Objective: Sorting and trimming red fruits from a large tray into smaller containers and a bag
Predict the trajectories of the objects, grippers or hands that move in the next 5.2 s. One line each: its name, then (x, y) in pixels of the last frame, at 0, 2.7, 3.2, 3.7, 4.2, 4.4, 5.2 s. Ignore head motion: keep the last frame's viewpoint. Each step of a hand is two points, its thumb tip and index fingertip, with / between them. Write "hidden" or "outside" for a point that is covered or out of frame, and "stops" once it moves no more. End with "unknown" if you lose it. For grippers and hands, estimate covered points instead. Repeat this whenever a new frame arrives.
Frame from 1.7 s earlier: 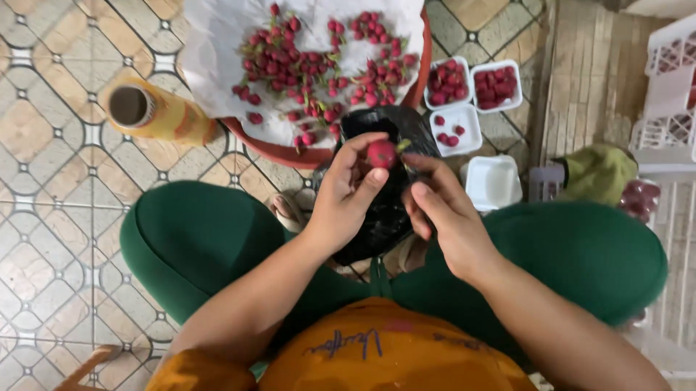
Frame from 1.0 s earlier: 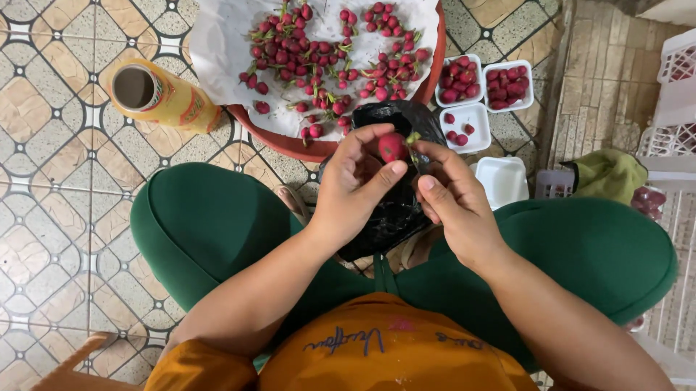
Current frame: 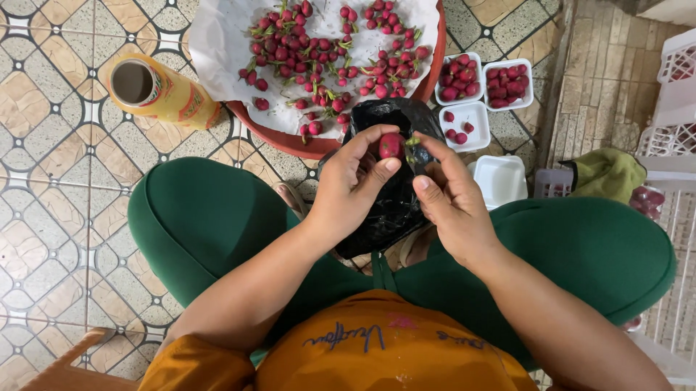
black-handled knife: (416, 169) hidden hidden hidden (595, 87) (559, 120) (461, 168)
red radish: hidden hidden hidden hidden outside (413, 17) (424, 145)
left hand: (399, 155)/(396, 125) (467, 49)/(465, 65) (337, 48)/(335, 34) (324, 56)/(325, 58) (354, 0)/outside (420, 38)/outside (443, 162)/(432, 121)

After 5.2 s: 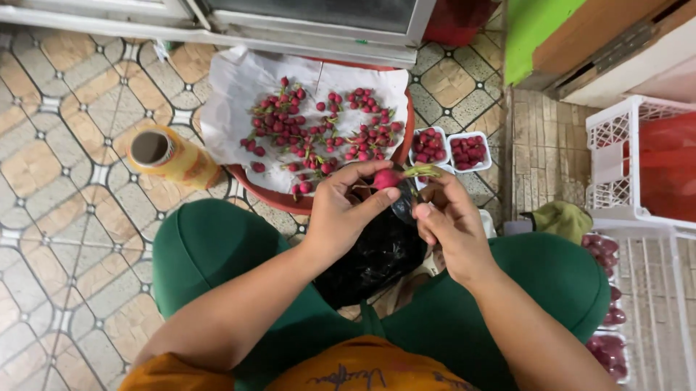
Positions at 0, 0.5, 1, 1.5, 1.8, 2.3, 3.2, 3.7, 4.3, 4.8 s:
black-handled knife: (418, 199) (412, 201) (414, 201) (416, 198) (414, 200) (419, 224) hidden hidden (535, 162) (507, 122)
red radish: (386, 179) (384, 183) (386, 187) (388, 186) (388, 191) (355, 176) (452, 185) (446, 196) (449, 186) (449, 186)
left hand: (401, 191)/(391, 162) (396, 193)/(390, 168) (399, 198)/(395, 171) (400, 190)/(400, 172) (401, 201)/(401, 181) (365, 193)/(348, 130) (277, 103)/(254, 75) (268, 73)/(257, 64) (309, 104)/(308, 103) (322, 103)/(321, 99)
right hand: (422, 207)/(421, 172) (417, 206)/(417, 168) (420, 204)/(419, 175) (421, 203)/(420, 175) (422, 203)/(419, 179) (407, 231)/(415, 170) (457, 195)/(456, 187) (455, 196)/(458, 187) (547, 109)/(530, 112) (515, 94)/(504, 68)

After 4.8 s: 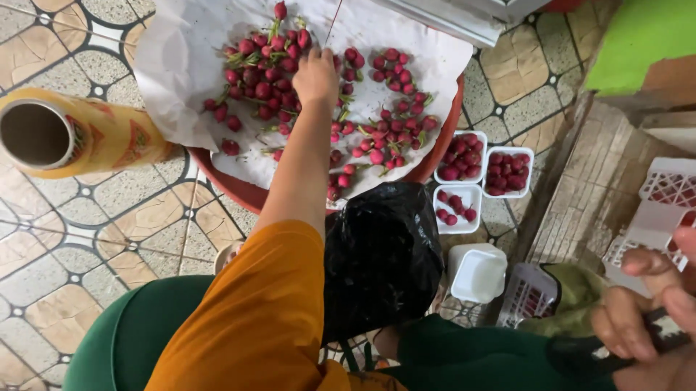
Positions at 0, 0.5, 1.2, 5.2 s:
black-handled knife: (647, 338) outside outside hidden
red radish: hidden (471, 101) outside hidden
left hand: (330, 67)/(329, 59) (462, 123)/(481, 88) outside (381, 70)/(381, 66)
right hand: (679, 297)/(676, 233) outside/(664, 347) outside outside

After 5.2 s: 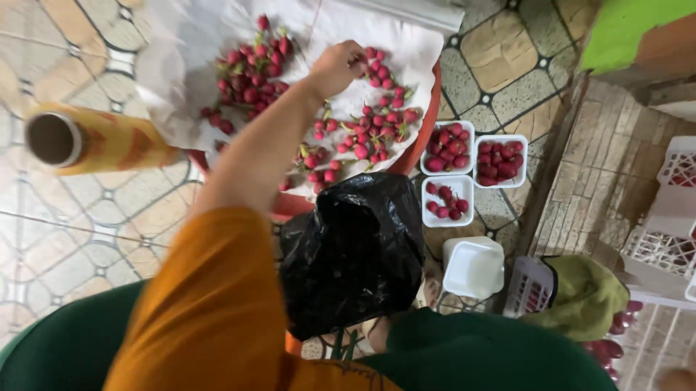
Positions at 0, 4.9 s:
left hand: (363, 59)/(363, 56) (334, 64)/(343, 51)

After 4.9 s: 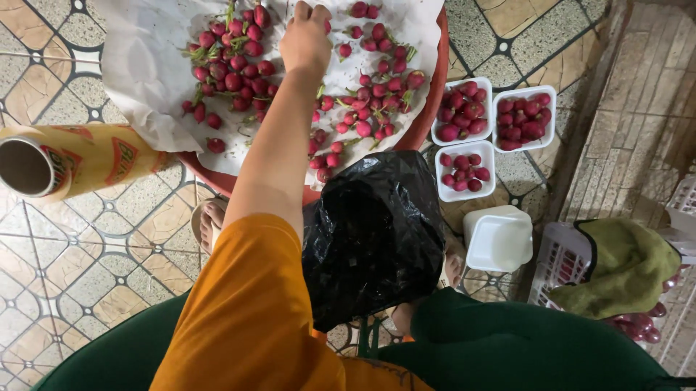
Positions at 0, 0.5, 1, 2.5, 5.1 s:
red radish: (325, 26) (323, 27) hidden outside hidden
left hand: (318, 36)/(326, 18) (350, 57)/(338, 55) (373, 87)/(378, 70) outside (471, 122)/(468, 104)

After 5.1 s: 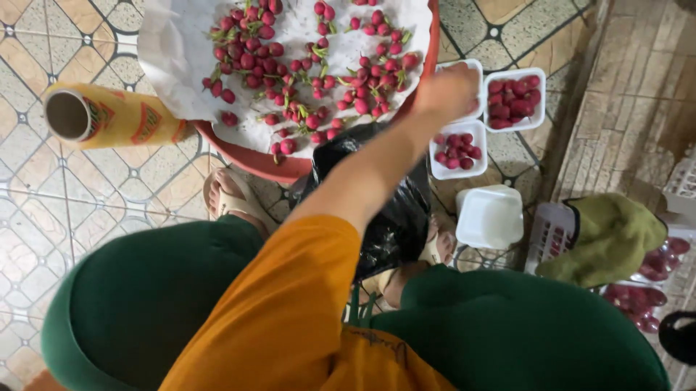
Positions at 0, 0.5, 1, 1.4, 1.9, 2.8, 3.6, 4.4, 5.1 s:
black-handled knife: hidden hidden outside (627, 266) (437, 341) (343, 303) (338, 293) (348, 320) outside
red radish: hidden hidden hidden (413, 18) (326, 237) (305, 271) (294, 280) (275, 247) hidden
left hand: (471, 101)/(468, 85) (372, 21)/(370, 22) (357, 31)/(359, 27) (420, 47)/(422, 15) (332, 271)/(339, 211) (296, 297)/(318, 242) (294, 307)/(313, 253) (261, 271)/(289, 222) (467, 162)/(471, 151)

